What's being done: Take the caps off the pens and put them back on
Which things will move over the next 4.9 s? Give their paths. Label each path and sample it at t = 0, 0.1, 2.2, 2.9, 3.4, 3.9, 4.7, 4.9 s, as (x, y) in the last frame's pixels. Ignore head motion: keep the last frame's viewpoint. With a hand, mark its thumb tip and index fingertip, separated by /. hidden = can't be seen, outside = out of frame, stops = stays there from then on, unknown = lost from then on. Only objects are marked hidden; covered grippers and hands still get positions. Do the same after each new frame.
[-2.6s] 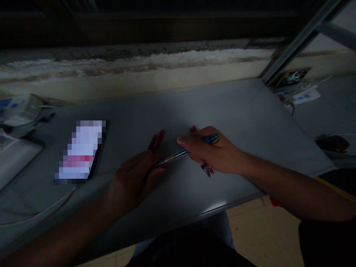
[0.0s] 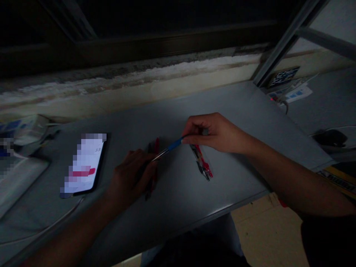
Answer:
blue gel pen: (166, 151) (166, 152) (174, 167) (174, 168) (173, 170) (175, 168) (191, 166) (188, 163)
pink gel pen: (155, 165) (155, 165) (155, 165) (155, 165) (155, 165) (155, 165) (156, 156) (164, 160)
left hand: (152, 162)/(158, 160) (153, 162)/(158, 160) (183, 207)/(178, 200) (186, 207)/(179, 201) (187, 212)/(179, 201) (187, 211)/(183, 191) (154, 168)/(156, 164) (159, 173)/(164, 172)
right hand: (179, 142)/(187, 143) (178, 137)/(192, 144) (164, 155)/(188, 158) (165, 165)/(186, 164) (163, 166)/(185, 165) (166, 156)/(187, 159) (176, 151)/(189, 152) (166, 165)/(186, 163)

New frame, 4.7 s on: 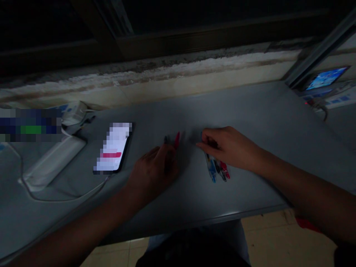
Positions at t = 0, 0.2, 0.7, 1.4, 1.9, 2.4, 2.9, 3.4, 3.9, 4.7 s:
pink gel pen: (175, 148) (183, 152) (198, 161) (196, 156) (190, 150) (190, 149) (189, 151) (192, 154) (192, 152) (190, 155)
left hand: (172, 159)/(174, 156) (177, 165)/(182, 164) (190, 175)/(188, 169) (178, 166)/(184, 166) (176, 160)/(182, 159) (175, 160)/(181, 162) (176, 164)/(176, 170) (177, 164)/(181, 168) (175, 163)/(181, 164) (173, 165)/(180, 158)
right hand: (194, 146)/(207, 149) (186, 157)/(204, 159) (186, 144)/(219, 159) (195, 166)/(207, 154) (200, 149)/(204, 144) (203, 142)/(207, 135) (204, 128)/(207, 124) (196, 147)/(205, 149) (195, 143)/(205, 145) (193, 139)/(209, 150)

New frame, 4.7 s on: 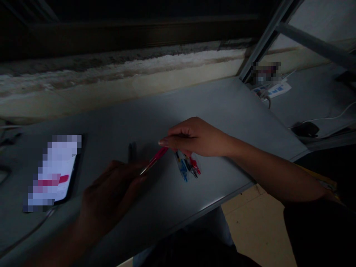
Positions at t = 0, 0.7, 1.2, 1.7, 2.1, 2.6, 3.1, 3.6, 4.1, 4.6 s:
pink gel pen: (151, 164) (157, 174) (155, 176) (155, 176) (156, 175) (155, 173) (156, 172) (171, 165) (176, 168) (176, 168)
black pen with grey cap: (132, 152) (132, 152) (132, 152) (132, 152) (132, 152) (132, 152) (132, 152) (129, 164) (145, 167) (156, 175)
left hand: (140, 176)/(147, 166) (165, 211)/(164, 202) (165, 212)/(164, 205) (164, 209)/(163, 205) (163, 208)/(163, 204) (163, 206)/(162, 203) (164, 206)/(164, 202) (148, 170)/(135, 174) (142, 174)/(133, 182) (150, 185)/(155, 179)
right hand: (150, 146)/(175, 152) (141, 162)/(165, 158) (142, 169)/(164, 166) (143, 176)/(164, 168) (143, 175)/(164, 167) (143, 173)/(163, 165) (143, 171)/(167, 166) (160, 154)/(174, 151) (152, 166)/(168, 160) (136, 186)/(172, 180)

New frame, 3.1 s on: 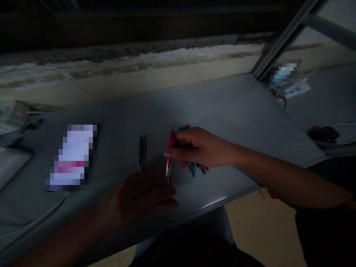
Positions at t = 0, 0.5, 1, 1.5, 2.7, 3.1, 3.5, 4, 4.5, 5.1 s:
pink gel pen: (169, 164) (181, 159) (185, 160) stops
black pen with grey cap: (142, 154) (141, 154) (156, 158) (170, 166) (161, 152) (159, 149) (160, 149) (158, 151) (160, 147) (161, 149)
left hand: (172, 198)/(172, 195) (157, 162)/(144, 165) (151, 165)/(143, 172) (159, 177)/(164, 171) (147, 158)/(149, 170) (148, 155)/(149, 167) (148, 155)/(151, 166) (148, 155)/(150, 167) (148, 156)/(151, 163) (150, 160)/(151, 164)
right hand: (156, 162)/(177, 159) (169, 147)/(183, 146) (162, 158)/(177, 154) (149, 175)/(182, 174) (171, 151)/(171, 152) (172, 149)/(165, 139) (171, 147)/(171, 140) (173, 150)/(178, 143) (177, 143)/(182, 133) (169, 147)/(175, 133)

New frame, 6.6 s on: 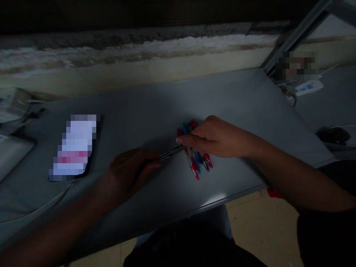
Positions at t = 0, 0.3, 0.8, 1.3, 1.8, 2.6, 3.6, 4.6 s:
black pen with grey cap: (170, 154) (166, 151) (176, 149) (176, 153) (177, 155) (177, 167) (176, 168) (170, 153)
red gel pen: (207, 158) (207, 158) (207, 158) (207, 158) (207, 158) (207, 158) (207, 158) (201, 153)
left hand: (157, 163)/(158, 161) (155, 159)/(160, 158) (164, 176)/(175, 160) (169, 183)/(174, 185) (171, 186)/(178, 190) (174, 194)/(183, 179) (175, 198)/(182, 178) (171, 175)/(175, 157)
right hand: (172, 142)/(206, 152) (174, 147)/(188, 150) (172, 134)/(191, 137) (166, 145)/(191, 142) (164, 149)/(191, 145) (162, 158)/(190, 155) (163, 160)/(174, 136) (188, 134)/(183, 123)

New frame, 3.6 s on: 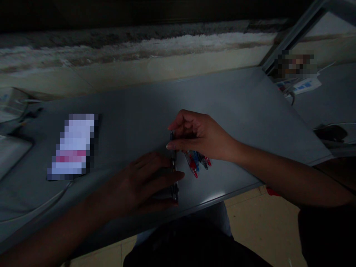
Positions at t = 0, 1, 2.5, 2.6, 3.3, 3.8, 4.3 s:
black pen with grey cap: (174, 165) (168, 151) (166, 150) stops
red gel pen: (209, 162) (200, 151) (177, 140) (175, 140) (170, 146) (173, 146) (164, 137)
left hand: (174, 196)/(180, 177) (170, 173)/(174, 155) (163, 174)/(160, 153) (163, 171)/(157, 159) (157, 159)/(159, 149) (149, 154)/(158, 159) (143, 145)/(149, 151)
right hand: (161, 158)/(172, 134) (187, 133)/(182, 122) (171, 142)/(174, 128) (167, 150)/(180, 133) (159, 119)/(194, 148) (162, 146)/(191, 154) (175, 139)/(175, 121)

